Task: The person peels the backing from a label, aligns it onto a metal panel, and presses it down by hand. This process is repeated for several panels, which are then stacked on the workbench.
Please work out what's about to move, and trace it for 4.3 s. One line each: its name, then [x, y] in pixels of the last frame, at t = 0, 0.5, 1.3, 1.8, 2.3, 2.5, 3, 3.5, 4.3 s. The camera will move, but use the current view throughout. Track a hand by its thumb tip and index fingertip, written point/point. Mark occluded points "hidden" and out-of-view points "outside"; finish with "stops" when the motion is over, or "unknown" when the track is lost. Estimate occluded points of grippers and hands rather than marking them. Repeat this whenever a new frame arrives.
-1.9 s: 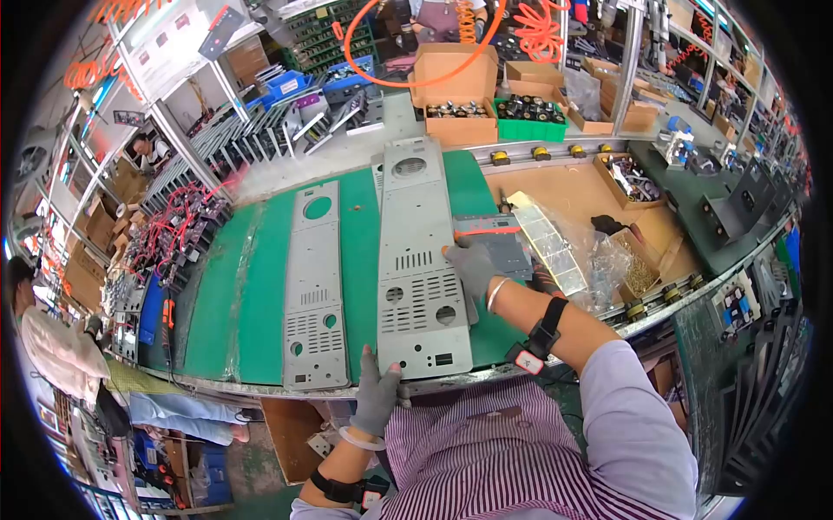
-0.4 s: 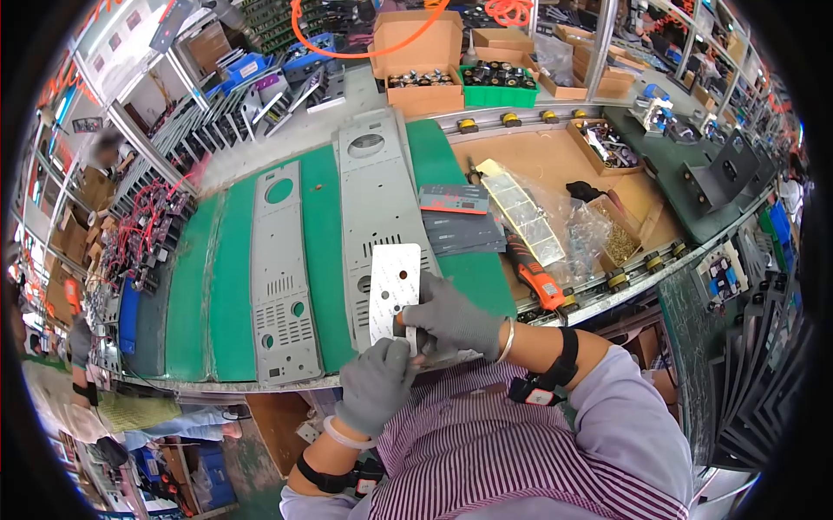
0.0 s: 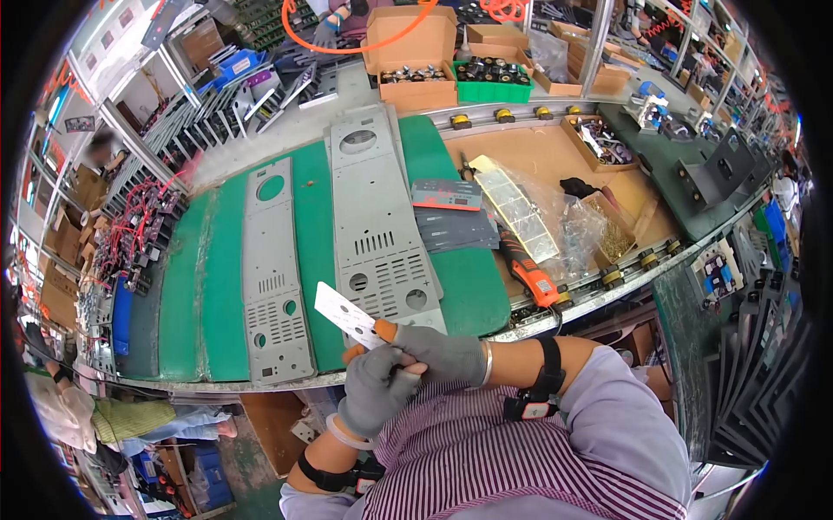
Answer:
gray and orange control label: [358, 324] [347, 319] [342, 318] [343, 311] [326, 332] [344, 357] [418, 311] [394, 376] [396, 342]
white label backing paper: [358, 324] [350, 318] [345, 316] [346, 310] [335, 335] [318, 351] [291, 449] hidden hidden
left hand: [412, 364]/[405, 368] [412, 363]/[406, 364] [395, 374]/[390, 365] [395, 379]/[385, 375] [339, 369]/[332, 372] [287, 369]/[282, 376] [282, 462]/[281, 461] [330, 407]/[335, 410] [355, 356]/[348, 359]
right hand: [379, 366]/[362, 341] [380, 370]/[363, 341] [370, 350]/[349, 344] [364, 343]/[350, 321] [352, 364]/[330, 321] [354, 362]/[337, 349] [415, 321]/[400, 319] [442, 397]/[393, 365] [443, 329]/[452, 330]

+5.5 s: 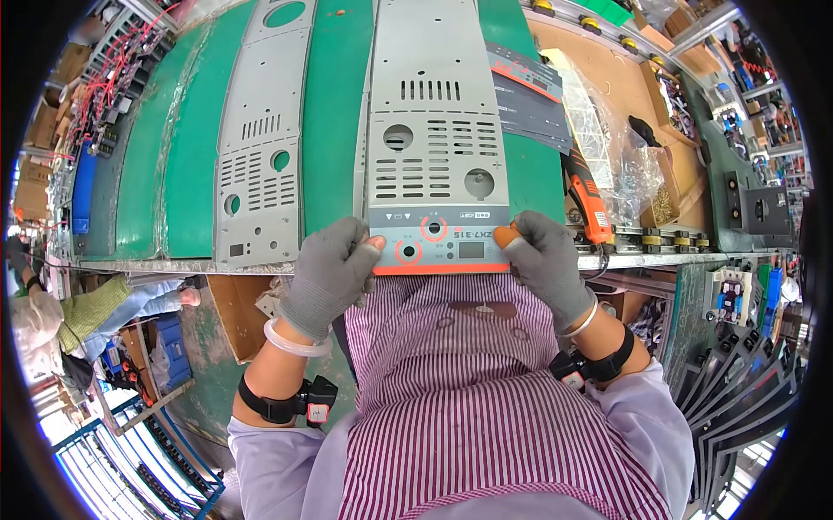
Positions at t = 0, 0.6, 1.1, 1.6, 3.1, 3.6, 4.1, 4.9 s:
gray vented metal panel: [431, 78] [431, 78] [431, 78] [431, 75] [260, 89] [259, 102] stops
gray vented metal panel: hidden hidden hidden hidden [426, 64] [426, 64] [426, 64] [421, 91]
left hand: [376, 240]/[368, 252] [377, 239]/[370, 249] [381, 238]/[372, 251] [385, 246]/[360, 232] [230, 232]/[235, 205] [243, 247]/[263, 237] [248, 256]/[266, 269] [434, 310]/[425, 278]
right hand: [504, 237]/[510, 244] [506, 237]/[510, 243] [507, 238]/[511, 241] [513, 236]/[531, 238] [472, 186]/[471, 145] [476, 191]/[470, 142] [490, 204]/[474, 164] [480, 138]/[453, 100]

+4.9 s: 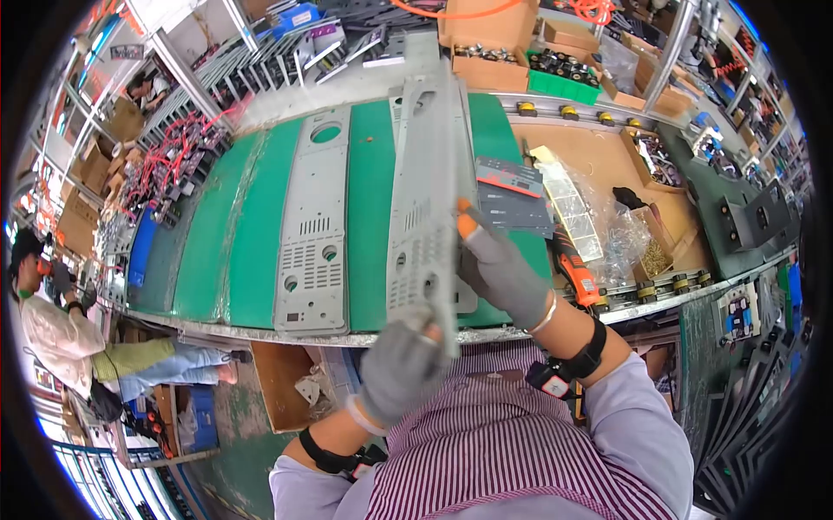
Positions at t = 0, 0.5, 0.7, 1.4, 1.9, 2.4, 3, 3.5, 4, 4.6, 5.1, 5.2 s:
gray and orange control label: [509, 178] [509, 178] [509, 178] [505, 175] [471, 237] [445, 267] [413, 283] [418, 295] [459, 309] [452, 364] [451, 334] [455, 330]
white label backing paper: hidden hidden hidden hidden [469, 238] [445, 266] [414, 281] [404, 318] [293, 397] [314, 387] stops
left hand: [438, 349]/[429, 324] [410, 286]/[387, 267] [410, 285]/[399, 271] [419, 286]/[396, 270] [489, 302]/[472, 288] [487, 337]/[476, 325] [466, 340]/[463, 337] [382, 322]/[375, 315] [276, 411]/[274, 408] [393, 371]/[397, 376] [401, 344]/[404, 350] [405, 336]/[405, 346]
right hand: [456, 238]/[445, 215] [472, 255]/[482, 226] [483, 261]/[493, 243] [512, 190]/[514, 178] [483, 256]/[481, 230] [465, 283]/[433, 279] [439, 293]/[411, 300] [427, 309]/[406, 300] [479, 316]/[453, 300] [488, 386]/[455, 353] [509, 323]/[502, 312] [507, 325]/[503, 324]

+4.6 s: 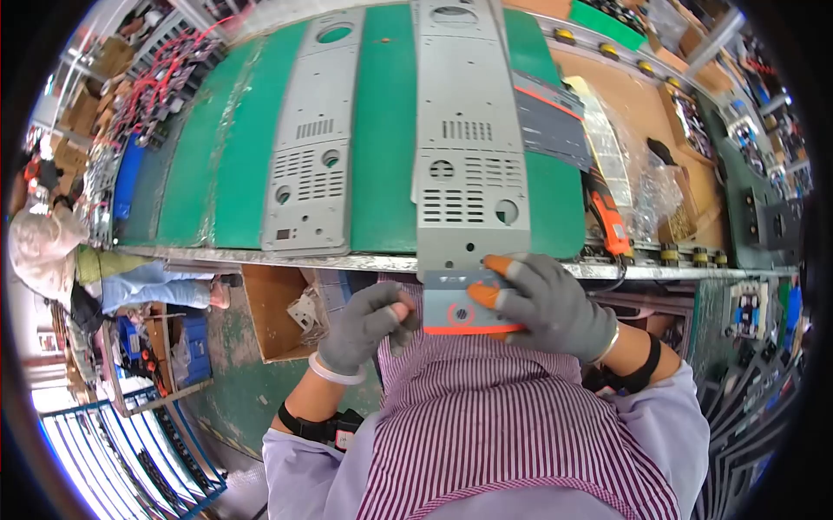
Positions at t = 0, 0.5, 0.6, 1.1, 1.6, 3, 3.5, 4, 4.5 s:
gray vented metal panel: [467, 114] [467, 114] [467, 114] [467, 114] [467, 114] [467, 114] [467, 114] [465, 117] [395, 113]
gray and orange control label: [475, 303] [487, 262] [489, 258] [479, 255] [478, 254] [482, 255] [484, 254] [483, 257] hidden
left hand: [401, 305]/[405, 312] [414, 273]/[417, 280] [420, 262]/[418, 274] [422, 257]/[414, 266] [422, 257]/[414, 267] [426, 256]/[416, 267] [425, 256]/[414, 264] [467, 274]/[472, 230] [366, 267]/[374, 231]
right hand: [513, 333]/[483, 290] [547, 261]/[537, 245] [541, 262]/[533, 260] [527, 258]/[534, 257] [526, 258]/[532, 256] [526, 256]/[534, 257] [524, 256]/[535, 255] [527, 256]/[525, 269] [489, 206]/[498, 167]

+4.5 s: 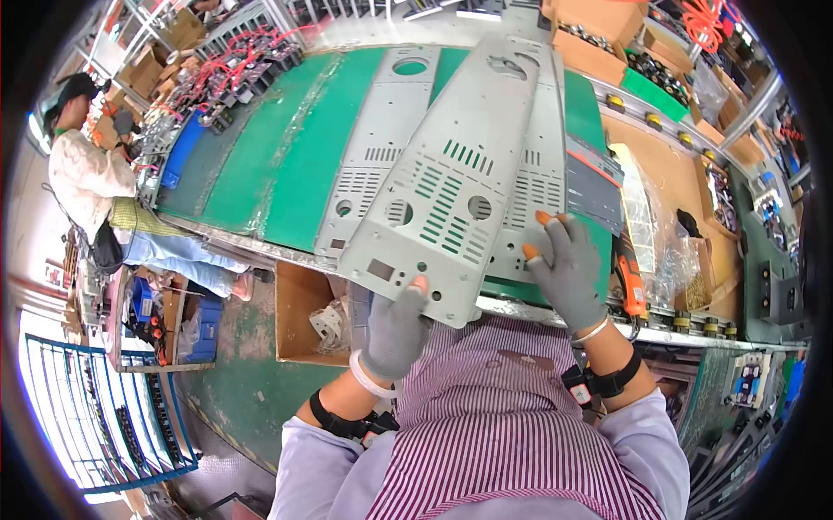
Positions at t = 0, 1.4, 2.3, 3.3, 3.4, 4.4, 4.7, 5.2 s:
gray vented metal panel: [466, 159] [388, 137] stops
gray and orange control label: [595, 162] [595, 162] [565, 202] [490, 256] [489, 255] [512, 241] [503, 236] [490, 308]
white label backing paper: hidden hidden [565, 202] [490, 256] [490, 255] [513, 240] [504, 236] [337, 285]
left hand: [429, 285]/[437, 257] [351, 247]/[362, 255] [540, 300]/[530, 278] [536, 335]/[525, 318] [531, 331]/[525, 322] [529, 325]/[522, 319] [505, 310]/[501, 298] [304, 300]/[298, 302]
right hand: [532, 254]/[545, 222] [556, 238]/[566, 209] [583, 234]/[576, 210] [521, 269]/[476, 279] [523, 265]/[477, 283] [540, 258]/[484, 265] [512, 281]/[486, 260] [512, 311]/[483, 292]

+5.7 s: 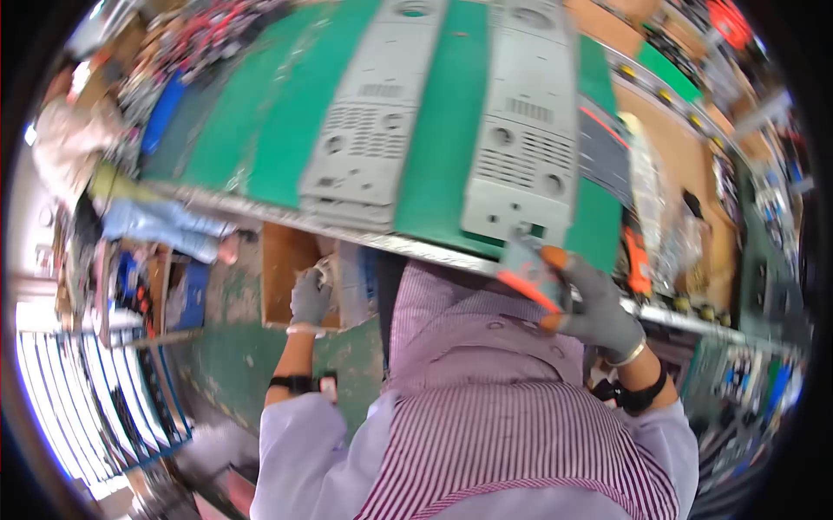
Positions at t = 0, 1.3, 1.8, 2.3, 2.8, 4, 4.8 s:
gray vented metal panel: [531, 97] [531, 97] [531, 97] [531, 97] [531, 97] [531, 97] [484, 81]
gray and orange control label: [531, 274] [517, 218] [516, 218] [517, 218] [517, 218] [518, 217] hidden
left hand: [332, 288]/[321, 278] [472, 207]/[460, 216] [472, 207]/[461, 217] [475, 204]/[460, 215] [475, 204]/[462, 216] [474, 206]/[459, 215] [480, 218]/[458, 172]
right hand: [544, 325]/[548, 253] [564, 239]/[567, 237] [565, 241]/[566, 237] [565, 241]/[566, 238] [565, 240]/[567, 236] [562, 238]/[571, 238] [573, 205]/[579, 182]

